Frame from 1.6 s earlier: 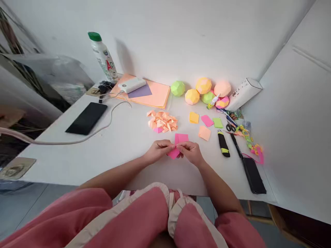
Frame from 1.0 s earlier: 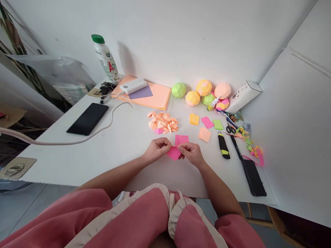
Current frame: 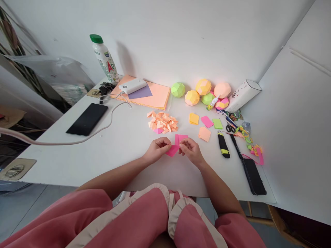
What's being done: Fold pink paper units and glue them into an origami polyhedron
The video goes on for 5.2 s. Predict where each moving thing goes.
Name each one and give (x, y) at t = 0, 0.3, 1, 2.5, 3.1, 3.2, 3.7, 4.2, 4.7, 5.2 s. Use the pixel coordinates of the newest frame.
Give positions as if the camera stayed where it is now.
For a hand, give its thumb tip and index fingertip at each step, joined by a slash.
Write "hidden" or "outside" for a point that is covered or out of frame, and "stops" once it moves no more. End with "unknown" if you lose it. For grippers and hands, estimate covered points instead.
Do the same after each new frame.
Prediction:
left hand: (172, 145)/(169, 148) (174, 148)/(171, 149) (171, 145)/(169, 147) (174, 148)/(176, 143) (175, 148)/(176, 144) (175, 149)/(176, 144) (175, 149)/(175, 145) (175, 148)/(176, 141) (175, 148)/(171, 149) (174, 146)/(174, 145)
right hand: (181, 145)/(181, 146) (177, 149)/(176, 152) (179, 147)/(179, 150) (179, 148)/(177, 146) (179, 147)/(177, 145) (179, 148)/(177, 146) (178, 149)/(176, 147) (179, 145)/(179, 147) (179, 145)/(181, 148) (177, 147)/(180, 150)

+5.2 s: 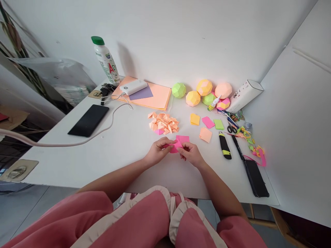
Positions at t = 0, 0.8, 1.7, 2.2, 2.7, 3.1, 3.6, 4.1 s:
left hand: (174, 147)/(175, 146) (176, 149)/(179, 143) (177, 150)/(180, 152) (178, 151)/(178, 155) (178, 151)/(178, 155) (178, 150)/(179, 153) (177, 148)/(174, 150) (177, 148)/(174, 150)
right hand: (178, 148)/(181, 152) (180, 147)/(180, 150) (181, 147)/(180, 146) (181, 146)/(182, 146) (182, 145)/(183, 146) (185, 143)/(181, 145) (179, 147)/(179, 147) (180, 147)/(179, 148)

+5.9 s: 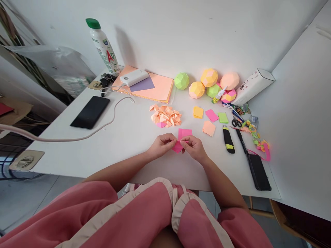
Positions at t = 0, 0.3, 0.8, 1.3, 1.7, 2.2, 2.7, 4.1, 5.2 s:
left hand: (177, 142)/(176, 145) (177, 142)/(175, 147) (177, 142)/(175, 145) (176, 142)/(174, 145) (177, 140)/(174, 143) (174, 137)/(172, 140) (176, 140)/(173, 141) (178, 141)/(179, 140) (180, 144)/(184, 142)
right hand: (180, 142)/(181, 144) (180, 143)/(181, 144) (182, 143)/(185, 145) (190, 142)/(191, 144) (184, 141)/(184, 144) (186, 139)/(186, 142) (185, 140)/(186, 143) (180, 145)/(183, 148) (183, 141)/(184, 140)

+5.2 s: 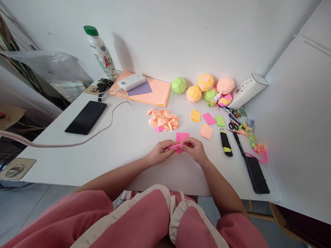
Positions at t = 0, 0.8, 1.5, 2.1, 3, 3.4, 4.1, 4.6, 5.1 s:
left hand: (178, 148)/(182, 146) (178, 148)/(179, 151) (178, 148)/(178, 150) (177, 147)/(176, 141) (177, 147)/(176, 149) (178, 148)/(177, 144) (178, 148)/(176, 144) (178, 148)/(175, 148) (179, 149)/(176, 149)
right hand: (181, 146)/(182, 145) (180, 146)/(181, 146) (182, 145)/(183, 146) (180, 146)/(178, 144) (181, 147)/(179, 149) (180, 147)/(178, 146) (180, 148)/(177, 148) (180, 148)/(177, 147) (179, 149)/(176, 151)

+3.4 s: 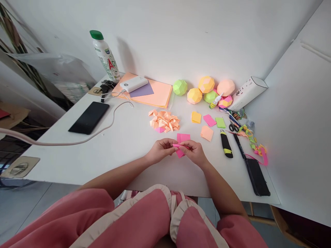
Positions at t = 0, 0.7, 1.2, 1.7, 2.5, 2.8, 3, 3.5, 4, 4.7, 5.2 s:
small pink paper square with creases: (179, 150) (180, 152) (180, 153) (180, 154) (178, 155) (178, 156) (178, 156) (179, 157) (180, 157) (179, 152) (178, 154)
left hand: (179, 149)/(178, 144) (179, 149)/(177, 145) (179, 149)/(176, 149) (179, 150)/(177, 149) (178, 149)/(177, 145) (179, 150)/(178, 150) (179, 148)/(177, 150) (179, 149)/(175, 151) (178, 150)/(175, 151) (175, 145)/(172, 148) (178, 149)/(175, 151)
right hand: (181, 148)/(179, 147) (181, 148)/(178, 148) (180, 149)/(178, 148) (180, 149)/(177, 151) (179, 151)/(177, 154) (178, 151)/(178, 154) (178, 150)/(178, 154) (179, 152)/(179, 156) (178, 152)/(179, 155) (181, 149)/(182, 153) (179, 150)/(179, 151)

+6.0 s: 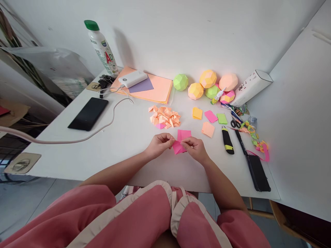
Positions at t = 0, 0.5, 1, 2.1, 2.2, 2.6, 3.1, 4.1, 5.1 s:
left hand: (175, 141)/(173, 143) (172, 135)/(171, 138) (174, 137)/(174, 133) (177, 144)/(179, 139) (177, 145)/(179, 138) (177, 145)/(179, 138) (178, 145)/(179, 138) (177, 143)/(179, 141) (179, 143)/(177, 146)

